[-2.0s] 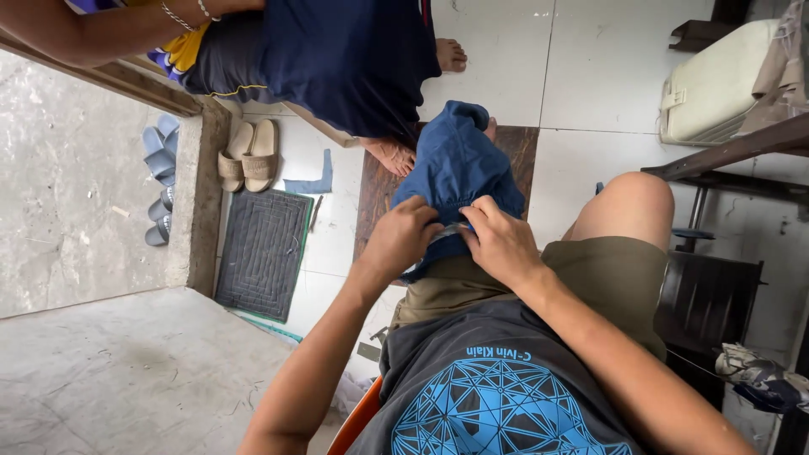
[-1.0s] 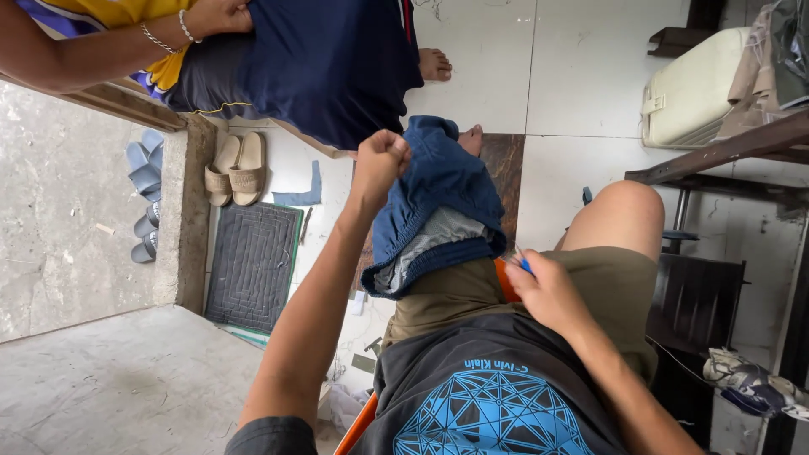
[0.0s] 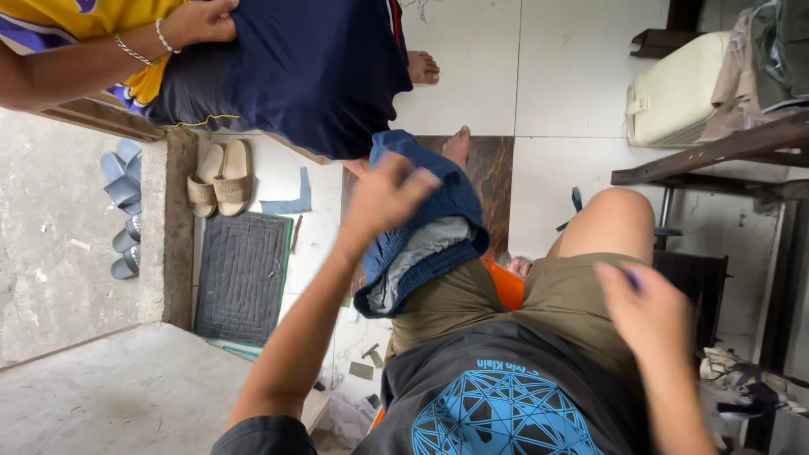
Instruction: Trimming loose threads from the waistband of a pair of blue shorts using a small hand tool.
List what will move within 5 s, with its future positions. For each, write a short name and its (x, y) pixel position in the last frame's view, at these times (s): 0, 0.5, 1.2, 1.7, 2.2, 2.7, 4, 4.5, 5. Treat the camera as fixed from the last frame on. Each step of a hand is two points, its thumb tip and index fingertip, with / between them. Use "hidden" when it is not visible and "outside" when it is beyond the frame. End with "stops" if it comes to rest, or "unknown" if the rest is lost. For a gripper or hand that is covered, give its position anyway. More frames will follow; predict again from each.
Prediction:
blue shorts: (427, 225) (432, 223) (361, 220) (424, 259) (410, 248) (416, 224) (445, 248) stops
blue-handled seam ripper: (631, 278) (620, 226) (591, 90) hidden hidden hidden (537, 263) (672, 228) (644, 189)
left hand: (435, 175)/(409, 179) (447, 218)/(423, 197) (318, 426)/outside (421, 316)/(419, 319) (323, 325)/(323, 327) (430, 292)/(420, 269) (487, 240)/(491, 248) (336, 213)/(327, 213) (349, 206)/(345, 208)
right hand: (603, 268)/(613, 271) (486, 221)/(483, 226) (527, 99)/(528, 91) (708, 165)/(699, 149) (736, 156)/(725, 146) (431, 280)/(431, 262) (535, 239)/(531, 242) (709, 232)/(703, 212) (636, 187)/(627, 185)

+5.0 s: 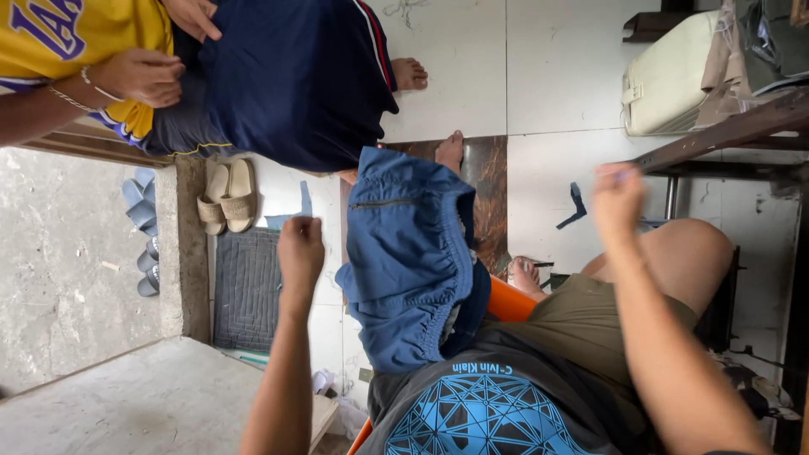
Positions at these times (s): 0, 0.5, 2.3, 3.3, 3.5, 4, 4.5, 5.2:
blue shorts: (407, 253) (416, 264) (399, 256) (181, 216) (308, 251) (397, 268) (397, 268) (406, 240)
blue-handled seam ripper: (621, 177) (482, 203) hidden (455, 88) (479, 130) (485, 190) (489, 239) (521, 219)
left hand: (317, 219)/(314, 221) (437, 203)/(429, 205) (203, 167)/(207, 177) (89, 408)/(104, 374) (374, 384)/(370, 384) (337, 339)/(327, 346) (366, 310)/(359, 318) (410, 295)/(406, 287)
right hand: (612, 175)/(602, 174) (470, 211)/(472, 187) (680, 204)/(686, 196) (411, 118)/(429, 119) (468, 143)/(458, 141) (644, 199)/(650, 201) (481, 250)/(470, 225) (498, 224)/(495, 232)

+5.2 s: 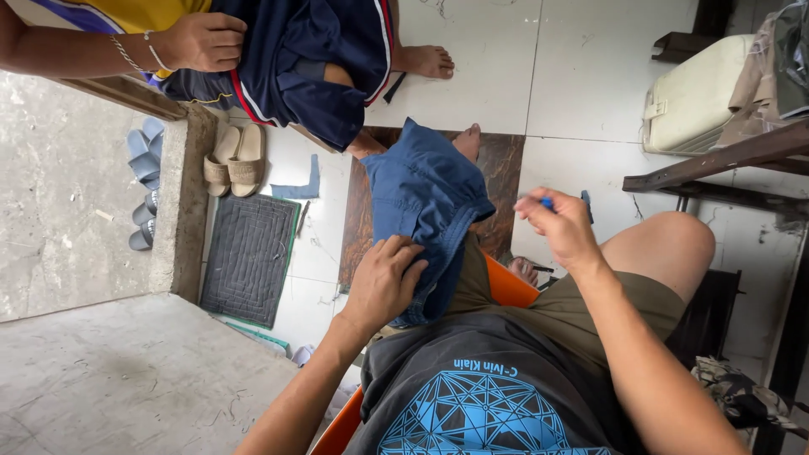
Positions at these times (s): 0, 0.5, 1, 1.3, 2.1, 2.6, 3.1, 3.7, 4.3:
blue shorts: (426, 209) (423, 220) (423, 220) (429, 227) (432, 223) (427, 224) (431, 235) (427, 217) (427, 217)
blue-handled seam ripper: (545, 202) (592, 236) (548, 219) (519, 208) (497, 220) (521, 199) (554, 216) (549, 220) hidden
left hand: (425, 262)/(421, 254) (351, 219)/(360, 228) (288, 205)/(294, 200) (446, 205)/(455, 187) (461, 171)/(466, 185) (455, 178)/(460, 190) (450, 148)/(459, 159) (291, 173)/(290, 174) (274, 332)/(275, 321)
right hand: (520, 205)/(516, 212) (595, 214)/(597, 219) (772, 192)/(767, 188) (509, 213)/(505, 196) (481, 212)/(477, 215) (502, 185)/(490, 196) (528, 208)/(517, 216) (532, 214)/(521, 225) (681, 141)/(656, 117)

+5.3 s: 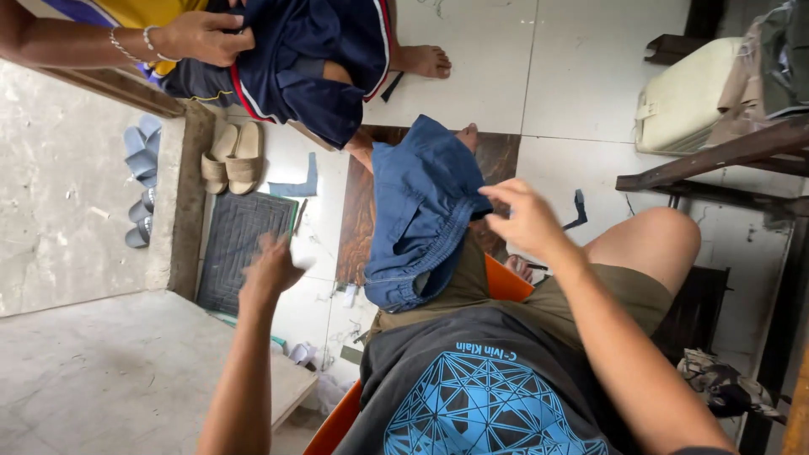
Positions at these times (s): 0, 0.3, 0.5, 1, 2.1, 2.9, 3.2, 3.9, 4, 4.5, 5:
blue shorts: (423, 212) (413, 218) (420, 218) (400, 232) (398, 214) (398, 215) (395, 215) (402, 209) (399, 211) (394, 214) (390, 218)
blue-handled seam ripper: hidden hidden (500, 193) (475, 172) (474, 191) (413, 280) (410, 277) (407, 276) (406, 277) (405, 275) (412, 275)
left hand: (299, 249)/(277, 241) (334, 227)/(315, 202) (339, 217)/(319, 191) (414, 202)/(418, 172) (371, 274)/(381, 264) (386, 270)/(397, 270) (385, 269)/(395, 269) stops
right hand: (494, 217)/(485, 190) (475, 196)/(464, 187) (488, 185)/(478, 176) (451, 183)/(441, 169) (448, 200)/(443, 190) (409, 283)/(407, 276) (407, 282)/(404, 278) (404, 279)/(401, 275) (403, 277)/(400, 274) (400, 272)/(393, 256) (393, 269)/(388, 263)

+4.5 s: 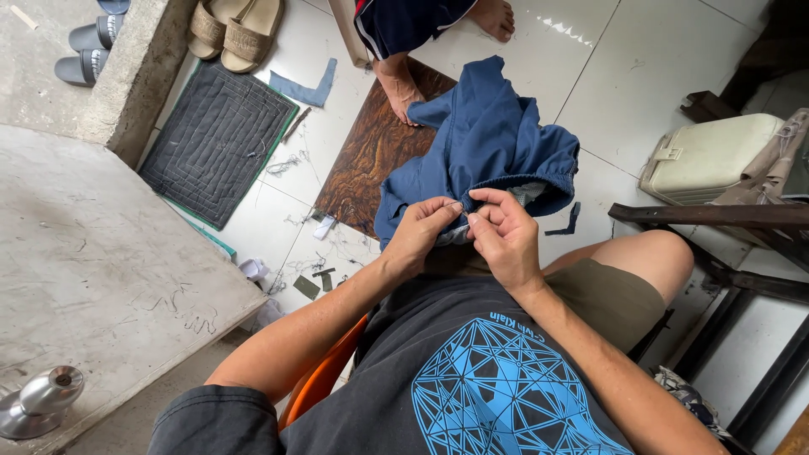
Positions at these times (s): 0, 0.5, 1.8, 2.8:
blue-handled seam ripper: (478, 220) (499, 222) (489, 230) (553, 200)
left hand: (460, 204)/(462, 214) (458, 202)/(462, 213) (469, 211)/(472, 214) (478, 220)/(480, 225)
right hand: (474, 215)/(471, 196) (479, 209)/(476, 201) (489, 235)/(487, 229) (557, 187)/(535, 180)

